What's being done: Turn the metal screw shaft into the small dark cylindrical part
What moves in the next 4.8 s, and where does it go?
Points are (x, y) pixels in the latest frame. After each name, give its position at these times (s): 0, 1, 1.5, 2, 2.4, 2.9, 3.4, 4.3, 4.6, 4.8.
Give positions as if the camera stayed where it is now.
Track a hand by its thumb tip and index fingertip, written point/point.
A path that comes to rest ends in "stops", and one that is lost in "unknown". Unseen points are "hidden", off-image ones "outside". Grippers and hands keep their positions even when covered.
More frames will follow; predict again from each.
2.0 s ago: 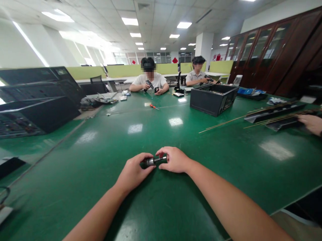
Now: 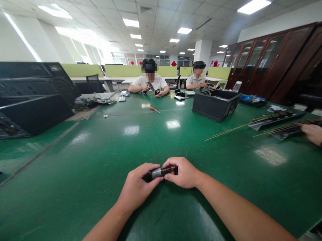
right hand: (166, 178)/(163, 172) (165, 175)/(165, 173) (166, 174)/(165, 173) (166, 175)/(165, 173) (164, 175)/(165, 173) (165, 173)/(165, 171) (166, 173)/(166, 172) (166, 172)/(167, 171) stops

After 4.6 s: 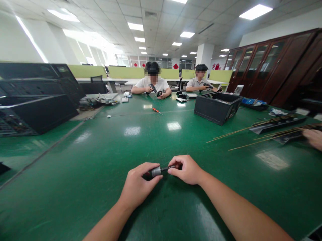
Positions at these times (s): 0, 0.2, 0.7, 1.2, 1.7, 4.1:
left hand: (160, 175)/(160, 167) (160, 175)/(160, 167) (159, 174)/(159, 166) (159, 173)/(159, 165) (158, 173)/(158, 165) (159, 218)/(159, 192)
right hand: (169, 172)/(169, 170) (169, 171)/(169, 170) (170, 170)/(170, 169) (171, 169)/(171, 168) (172, 168)/(172, 167) (176, 176)/(170, 180)

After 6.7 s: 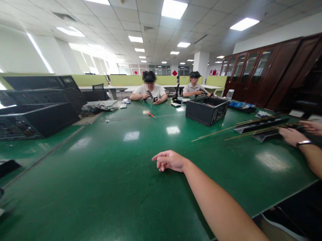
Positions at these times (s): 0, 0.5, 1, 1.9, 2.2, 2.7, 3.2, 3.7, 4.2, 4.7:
dark cylindrical part with metal shaft: hidden hidden (105, 189) (148, 167) stops
right hand: (156, 160)/(152, 161) (156, 161)/(153, 162) (155, 165)/(152, 163) (154, 173)/(152, 165) (154, 171)/(152, 165) (153, 169)/(153, 167) stops

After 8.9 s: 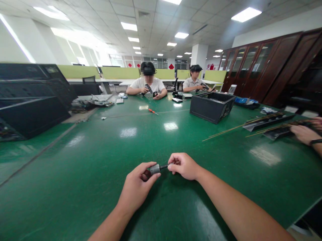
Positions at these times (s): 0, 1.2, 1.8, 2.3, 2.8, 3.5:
dark cylindrical part with metal shaft: (155, 169) (154, 169) (154, 168) (153, 168) (153, 167) (147, 163)
left hand: (159, 174)/(157, 165) (158, 172)/(156, 165) (158, 172)/(156, 165) (158, 172)/(155, 164) (157, 172)/(155, 165) (148, 165)/(149, 162)
right hand: (168, 169)/(169, 167) (169, 167)/(171, 165) (170, 167)/(171, 165) (171, 166)/(172, 164) (171, 165)/(172, 164) (174, 153)/(175, 163)

